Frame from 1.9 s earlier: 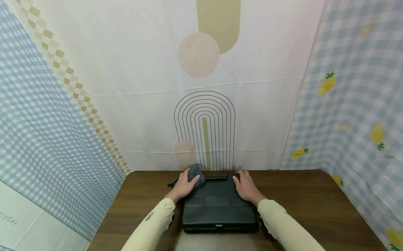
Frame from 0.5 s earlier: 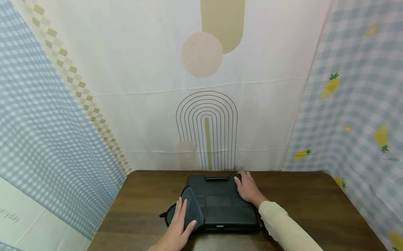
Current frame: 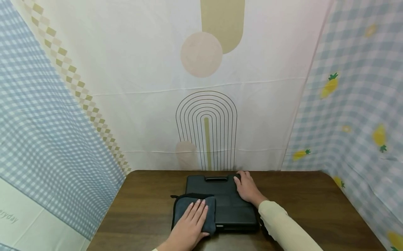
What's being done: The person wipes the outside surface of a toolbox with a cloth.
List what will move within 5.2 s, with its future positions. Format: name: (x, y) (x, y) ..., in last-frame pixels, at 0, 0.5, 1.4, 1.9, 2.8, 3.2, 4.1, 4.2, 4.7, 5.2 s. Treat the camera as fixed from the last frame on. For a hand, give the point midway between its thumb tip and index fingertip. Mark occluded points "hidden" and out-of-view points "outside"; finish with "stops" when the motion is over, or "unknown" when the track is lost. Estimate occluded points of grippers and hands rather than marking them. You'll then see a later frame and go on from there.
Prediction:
dark grey cleaning cloth: (195, 213) (215, 215) (205, 218) (185, 219) (185, 210) (188, 187) (192, 179) (191, 179) (196, 180) (200, 181)
left hand: (211, 220) (232, 222) (219, 224) (196, 220) (187, 201) (189, 181) (199, 173) (201, 174) (210, 173) (214, 177)

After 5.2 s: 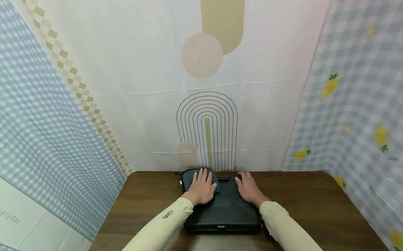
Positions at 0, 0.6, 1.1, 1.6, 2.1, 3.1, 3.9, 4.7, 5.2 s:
black plastic toolbox: (220, 204) (220, 204) (220, 204) (220, 204) (220, 204) (221, 204) (222, 205) (220, 195) (218, 189)
dark grey cleaning cloth: (201, 182) (206, 204) (206, 218) (203, 213) (175, 203) (171, 208) (168, 208) (163, 206) (160, 205)
left hand: (215, 177) (225, 205) (224, 225) (213, 216) (176, 203) (173, 206) (169, 206) (164, 204) (161, 204)
right hand: (238, 175) (237, 175) (237, 175) (237, 174) (233, 177) (220, 178) (221, 179) (218, 173) (217, 175)

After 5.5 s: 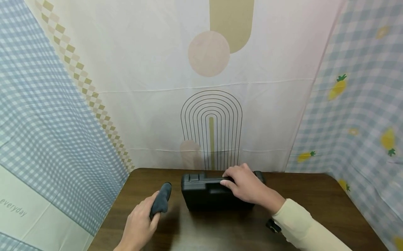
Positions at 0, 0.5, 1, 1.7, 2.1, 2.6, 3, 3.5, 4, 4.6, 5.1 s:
black plastic toolbox: (222, 191) (216, 199) (213, 200) stops
dark grey cleaning cloth: (161, 200) (161, 199) (160, 200) (160, 199) (159, 201) (158, 200) (157, 200) (156, 202) (167, 196) (179, 192) (182, 188)
left hand: (161, 200) (161, 198) (160, 199) (160, 199) (159, 200) (158, 200) (157, 200) (156, 201) (169, 189) (187, 181) (185, 176)
right hand: (222, 181) (216, 205) (213, 222) (212, 222) (219, 187) (230, 170) (235, 168) (234, 172) stops

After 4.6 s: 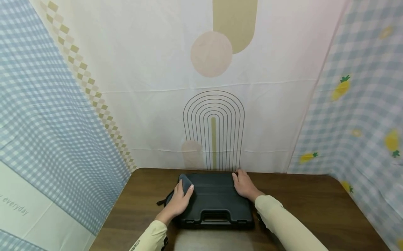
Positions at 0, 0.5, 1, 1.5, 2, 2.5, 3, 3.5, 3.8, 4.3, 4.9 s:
dark grey cleaning cloth: (181, 192) (184, 188) (187, 179) (213, 177) (213, 177) (212, 179) (189, 180) (182, 191) (181, 196) (179, 211) (178, 219)
left hand: (189, 182) (187, 176) (200, 170) (229, 171) (231, 172) (228, 172) (199, 172) (184, 182) (183, 189) (181, 206) (183, 213)

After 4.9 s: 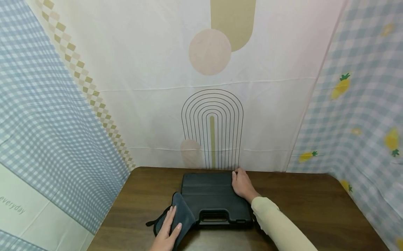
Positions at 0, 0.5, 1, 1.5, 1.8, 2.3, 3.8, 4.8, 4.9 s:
dark grey cleaning cloth: (176, 218) (186, 214) (208, 217) (212, 217) (210, 217) (192, 216) (193, 179) (215, 183) (215, 183)
left hand: (181, 211) (199, 219) (226, 222) (232, 222) (228, 220) (207, 217) (201, 173) (229, 179) (229, 179)

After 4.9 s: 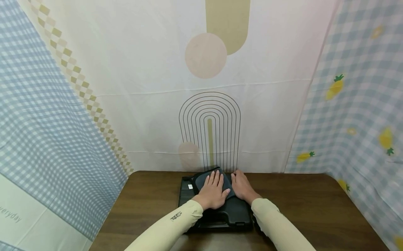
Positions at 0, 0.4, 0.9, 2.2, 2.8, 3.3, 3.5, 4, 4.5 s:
dark grey cleaning cloth: (214, 185) (215, 196) (215, 213) (191, 212) (190, 211) (180, 205) (174, 204) (155, 194) (153, 198)
right hand: (233, 174) (233, 174) (234, 173) (234, 173) (233, 170) (243, 173) (249, 176) (262, 186) (267, 186)

